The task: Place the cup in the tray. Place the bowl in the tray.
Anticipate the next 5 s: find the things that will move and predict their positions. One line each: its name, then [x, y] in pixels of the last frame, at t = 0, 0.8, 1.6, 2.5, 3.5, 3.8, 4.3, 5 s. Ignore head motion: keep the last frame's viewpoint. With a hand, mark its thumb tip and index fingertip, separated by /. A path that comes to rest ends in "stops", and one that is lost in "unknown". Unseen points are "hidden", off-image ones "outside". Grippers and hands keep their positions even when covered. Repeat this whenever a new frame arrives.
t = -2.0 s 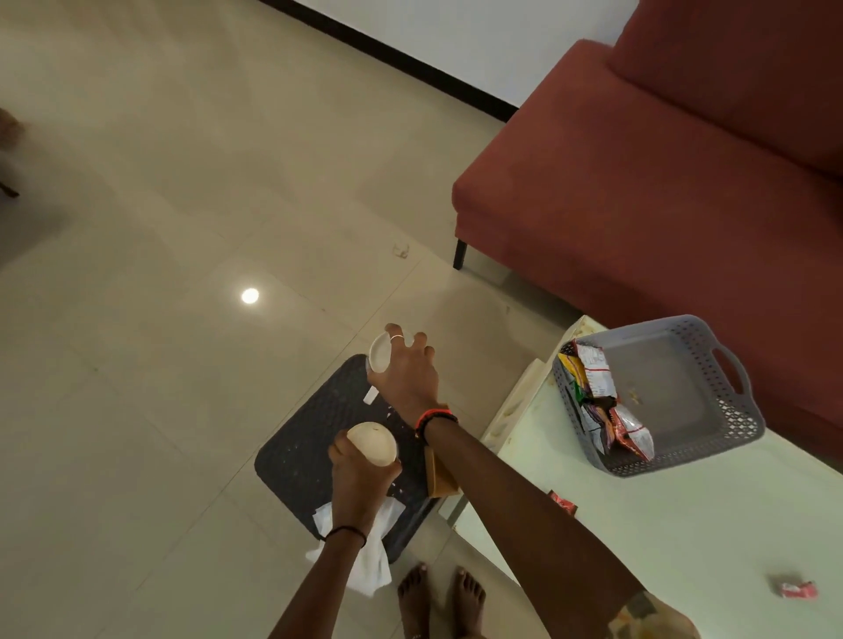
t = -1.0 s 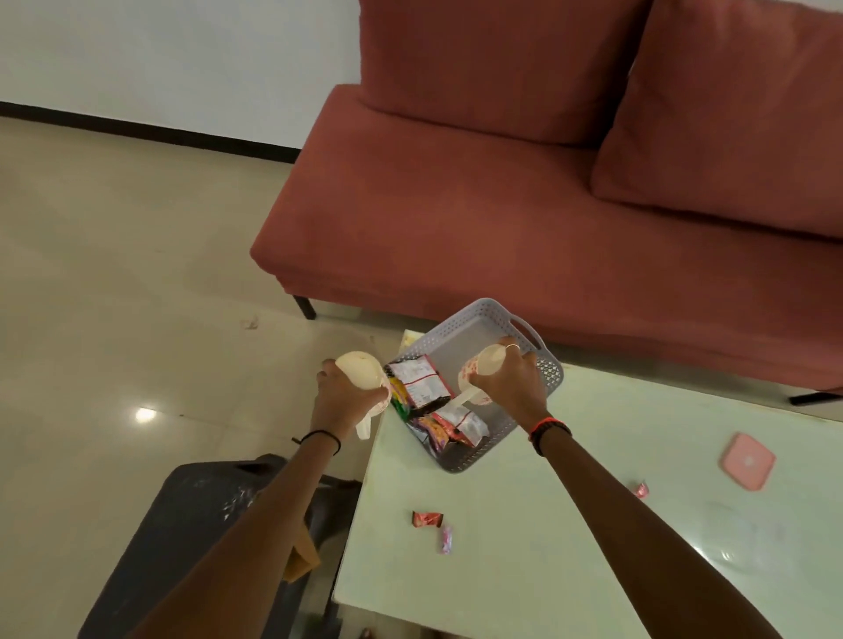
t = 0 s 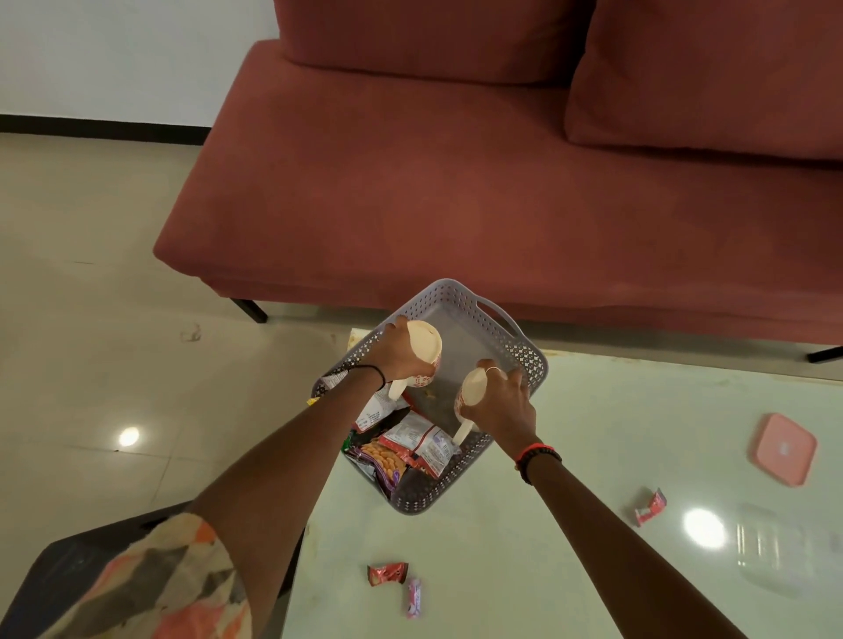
cream floral mug: [421, 348] [436, 358] [429, 347] [422, 350] stops
brown wooden tissue holder: outside outside outside outside [176, 637] [189, 623] [194, 607] [386, 421]
left hand: [433, 372]/[406, 324] [450, 380]/[419, 335] [437, 372]/[415, 323] [389, 349]/[370, 337] outside outside outside [375, 428]/[375, 424]
right hand: [461, 410]/[484, 365] [452, 401]/[482, 364] [450, 398]/[483, 362] [453, 381]/[475, 357] [192, 621]/[187, 633] outside/[184, 633] [191, 608]/[195, 592] [416, 408]/[411, 403]

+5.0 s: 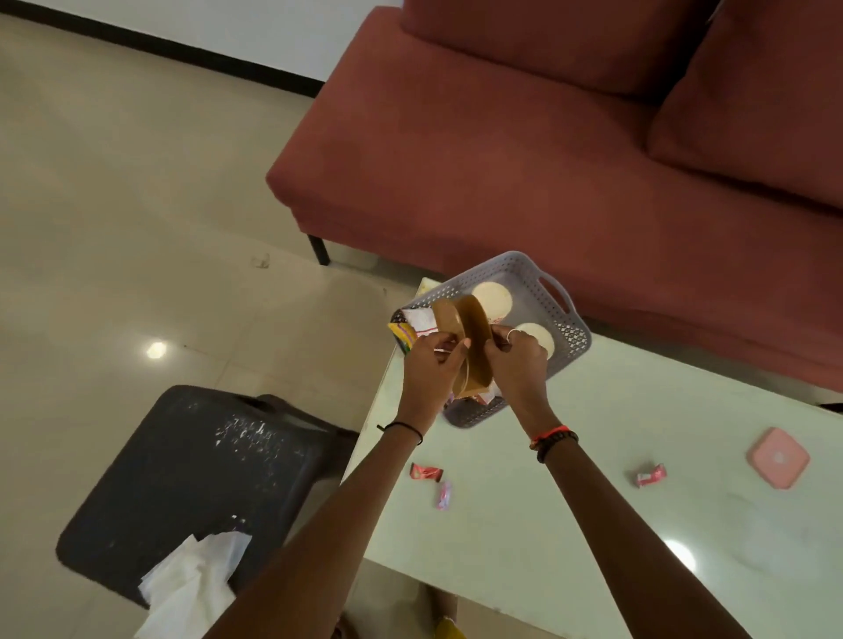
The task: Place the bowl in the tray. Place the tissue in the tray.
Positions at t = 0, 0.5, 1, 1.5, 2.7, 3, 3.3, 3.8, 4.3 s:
brown wooden tissue holder: [465, 343] [557, 283] [549, 305] [536, 310] stops
white tissues: [192, 584] [192, 584] [192, 584] [192, 584] [192, 584] [192, 584] [192, 584] [199, 594] [204, 539]
left hand: [468, 338]/[463, 338] [546, 289]/[555, 292] [534, 305]/[542, 309] [529, 313]/[536, 320] [331, 404]/[338, 399] [196, 528]/[203, 515] [132, 600]/[128, 597] [161, 598]/[160, 605] [156, 545]/[157, 548]
right hand: [498, 333]/[491, 331] [590, 275]/[583, 272] [578, 298]/[569, 295] [562, 308]/[554, 304] [342, 390]/[341, 390] [259, 497]/[256, 498] [226, 541]/[232, 546] [224, 546]/[228, 540] [237, 506]/[242, 501]

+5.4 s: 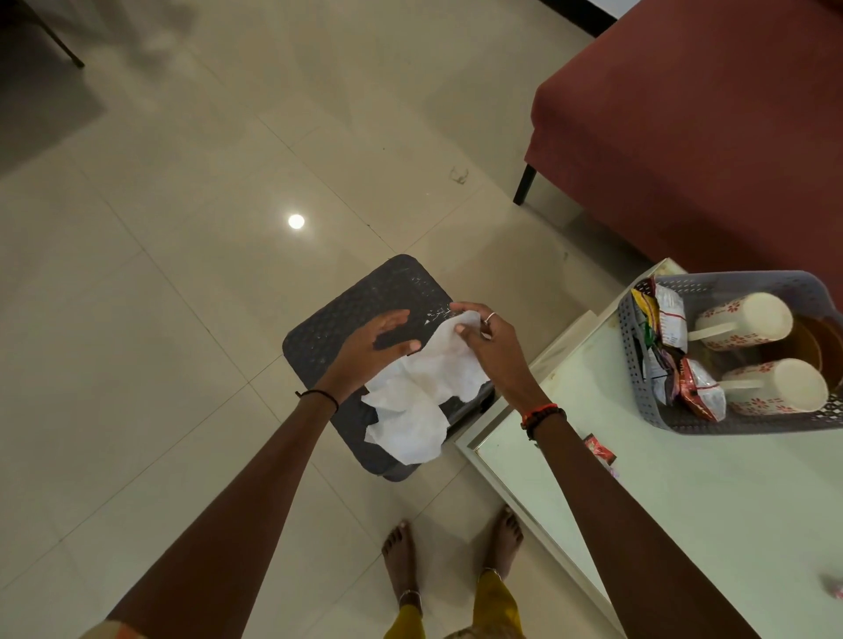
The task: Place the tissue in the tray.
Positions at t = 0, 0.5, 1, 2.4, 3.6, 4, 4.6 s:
white tissues: [424, 385] [410, 393] [396, 387] [430, 394] [362, 422] [337, 444] [374, 433]
left hand: [419, 343]/[414, 312] [421, 335]/[396, 350] [380, 327]/[375, 347] [375, 353]/[412, 355] [333, 395]/[354, 389] [324, 399]/[345, 399] [347, 376]/[365, 375]
right hand: [460, 327]/[450, 308] [442, 397]/[457, 394] [431, 401]/[448, 399] [434, 350]/[448, 344] [453, 388]/[454, 384] [438, 390]/[441, 393] [453, 337]/[446, 321]

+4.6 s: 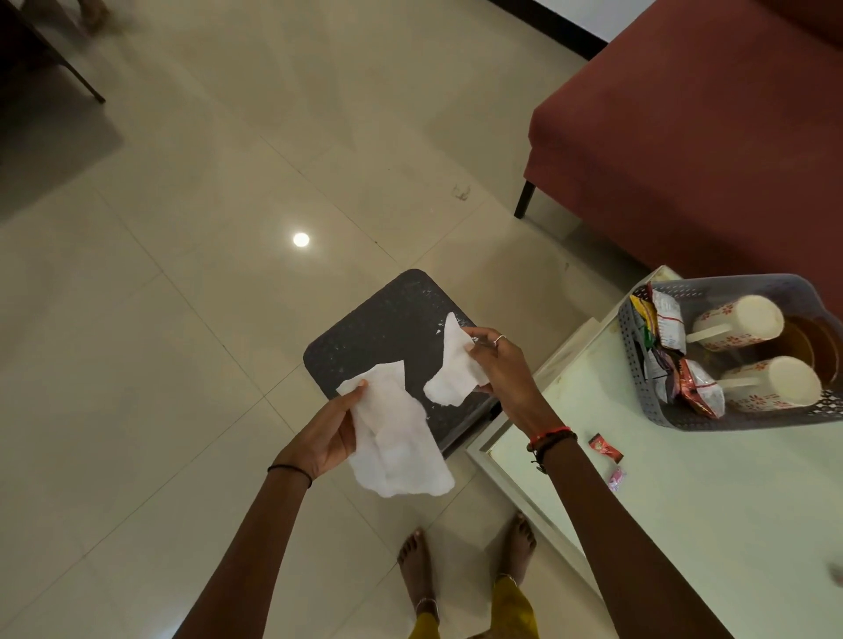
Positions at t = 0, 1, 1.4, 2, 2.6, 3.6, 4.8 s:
white tissues: [395, 435] [500, 408] [523, 422] [566, 423] [628, 418] outside [817, 329]
left hand: [369, 383]/[384, 382] [494, 392]/[497, 366] [521, 398]/[536, 374] [536, 411]/[552, 393] [602, 369]/[620, 367] outside/[842, 368] [797, 347]/[784, 343]
right hand: [466, 344]/[459, 329] [544, 407]/[534, 395] [568, 414]/[527, 398] [589, 419]/[579, 404] [685, 406]/[683, 443] outside [821, 351]/[831, 344]

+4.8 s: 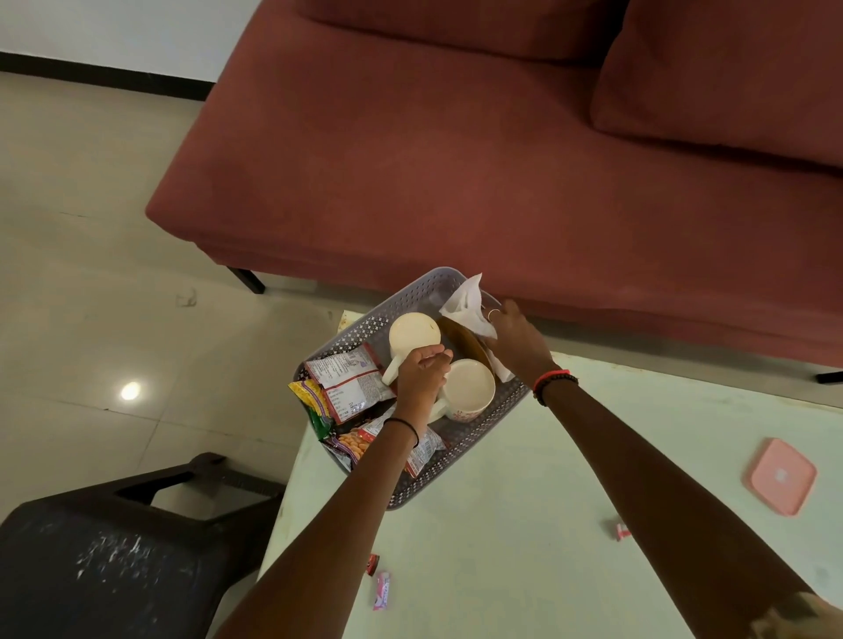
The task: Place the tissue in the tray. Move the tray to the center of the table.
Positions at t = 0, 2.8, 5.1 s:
white tissues: [472, 314] [748, 512] [748, 512]
gray perforated plastic tray: [411, 385] [498, 556] [565, 510]
left hand: [447, 355]/[444, 350] [364, 515]/[364, 519] unknown
right hand: [480, 336]/[489, 321] [641, 594]/[622, 585] [717, 546]/[699, 534]

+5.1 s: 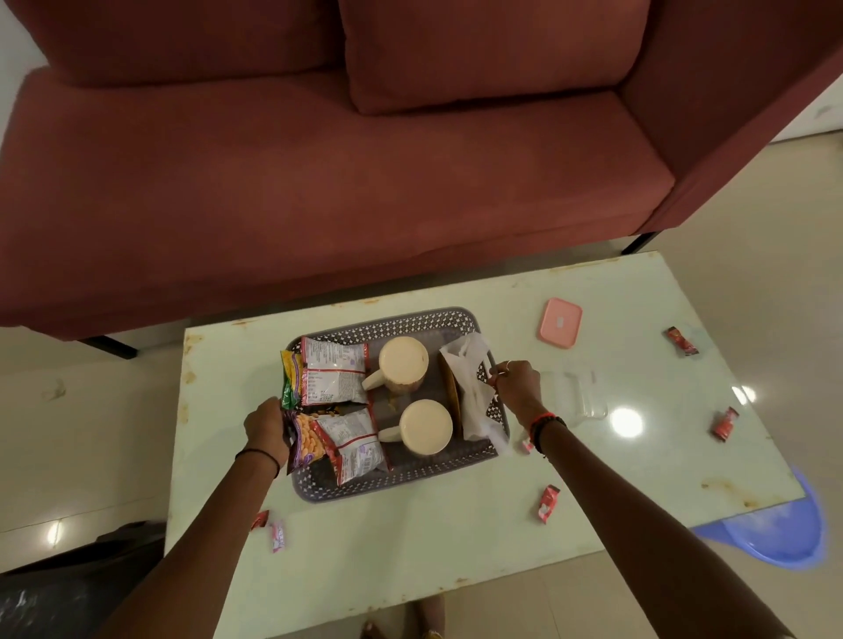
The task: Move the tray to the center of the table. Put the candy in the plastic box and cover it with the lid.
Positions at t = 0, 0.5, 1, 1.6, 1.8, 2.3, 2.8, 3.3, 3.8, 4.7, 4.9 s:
gray perforated plastic tray: [393, 403] [439, 362] [448, 362] stops
red wrapped candy: [259, 519] [259, 519] [259, 519] [259, 519] [259, 519] [259, 519] [259, 519] [259, 519] [259, 519] [232, 523] [226, 522]
right hand: [500, 380]/[490, 379] [534, 342]/[532, 335] [544, 347]/[540, 342] [544, 344]/[540, 337] [546, 342]/[541, 335] [549, 342]/[543, 336] [541, 352]/[532, 346] [476, 405]/[477, 396] [379, 510]/[374, 499] [274, 542]/[275, 517] [288, 542]/[281, 524]

